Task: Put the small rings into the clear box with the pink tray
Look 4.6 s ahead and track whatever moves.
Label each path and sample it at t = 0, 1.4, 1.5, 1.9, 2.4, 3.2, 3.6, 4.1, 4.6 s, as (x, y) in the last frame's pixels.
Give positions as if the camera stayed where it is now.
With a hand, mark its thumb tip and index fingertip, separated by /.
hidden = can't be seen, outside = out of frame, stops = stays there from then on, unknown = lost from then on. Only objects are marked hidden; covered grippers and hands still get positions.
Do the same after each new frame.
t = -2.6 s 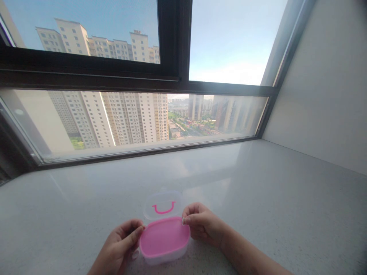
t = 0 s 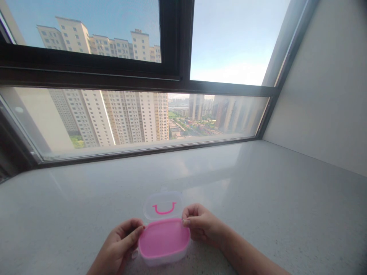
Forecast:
small white ring: (185, 222) (184, 222) (184, 223) (184, 221) (184, 217) (185, 214) stops
small white ring: (143, 227) (143, 229) (143, 230) (143, 227) (143, 228) (146, 233) (140, 226) (135, 223) (145, 234)
left hand: (146, 227)/(145, 231) (145, 229)/(144, 235) (145, 229)/(144, 235) (145, 228)/(145, 230) (146, 228)/(146, 231) (150, 232)/(149, 238) (141, 230)/(138, 231) (134, 225)/(133, 223) (147, 238)/(148, 239)
right hand: (183, 224)/(186, 225) (183, 227)/(187, 226) (183, 227)/(187, 226) (183, 226)/(187, 225) (183, 218)/(186, 220) (184, 215)/(187, 217) (185, 215)/(188, 217) (183, 214)/(187, 216) (182, 212)/(185, 218)

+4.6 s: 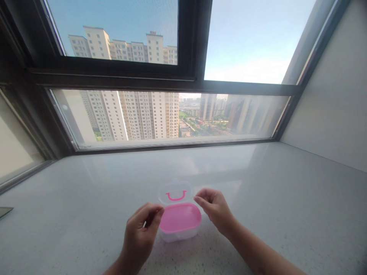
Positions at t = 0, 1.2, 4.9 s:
small white ring: (195, 199) (181, 224) hidden
small white ring: (163, 209) (178, 224) hidden
left hand: (165, 211)/(166, 213) (169, 226)/(176, 225) unknown
right hand: (194, 197)/(196, 203) (188, 226)/(185, 232) (189, 239)/(179, 235)

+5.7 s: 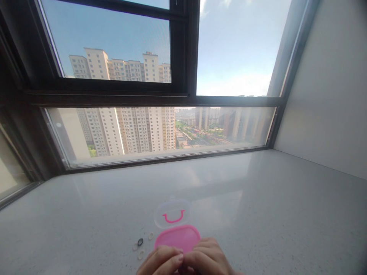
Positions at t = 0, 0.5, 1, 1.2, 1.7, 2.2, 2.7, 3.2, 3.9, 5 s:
small white ring: hidden hidden hidden hidden (192, 227) (191, 235) stops
right hand: (187, 268)/(184, 269) outside/(182, 272) (181, 272)/(176, 269) (183, 272)/(177, 274) (196, 226)/(195, 233) (195, 235)/(194, 239) (201, 217)/(202, 225) (202, 209)/(203, 219) stops

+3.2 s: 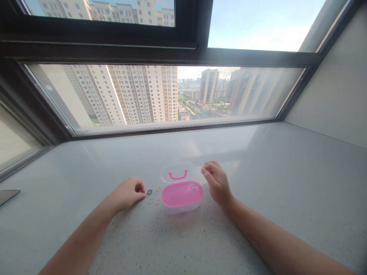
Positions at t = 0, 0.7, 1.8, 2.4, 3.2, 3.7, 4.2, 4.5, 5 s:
small pale ring: hidden hidden hidden (171, 181) (186, 198) (189, 195) (197, 180) stops
small pale ring: hidden hidden hidden (169, 183) (184, 198) (178, 192) (164, 185) (166, 186) (167, 187)
left hand: (145, 196)/(144, 197) (155, 198)/(160, 199) (150, 184)/(156, 187) (169, 184)/(170, 181) (180, 201)/(187, 194) (174, 194)/(179, 195) (162, 187)/(164, 187) (163, 188)/(166, 188) (164, 189)/(167, 190)
right hand: (204, 169)/(205, 177) (203, 170)/(204, 177) (203, 171)/(203, 177) (198, 187)/(199, 176) (187, 201)/(188, 203) (191, 194)/(193, 198) (200, 181)/(198, 184) stops

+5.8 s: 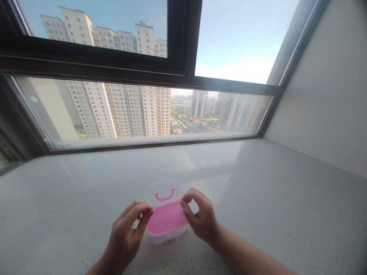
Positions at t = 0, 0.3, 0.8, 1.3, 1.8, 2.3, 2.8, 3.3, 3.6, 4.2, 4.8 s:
small pale ring: (153, 210) (155, 212) (158, 215) stops
left hand: (149, 212)/(153, 213) (151, 214)/(155, 215) (153, 217)/(158, 217) stops
right hand: (184, 202)/(185, 208) (184, 202)/(184, 208) (183, 203)/(183, 209) (185, 196)/(186, 203) (185, 196)/(185, 202) (184, 199)/(185, 205) (183, 203)/(183, 209) (184, 206)/(184, 212) (184, 206)/(183, 211) (184, 209)/(181, 215) (187, 208)/(183, 212)

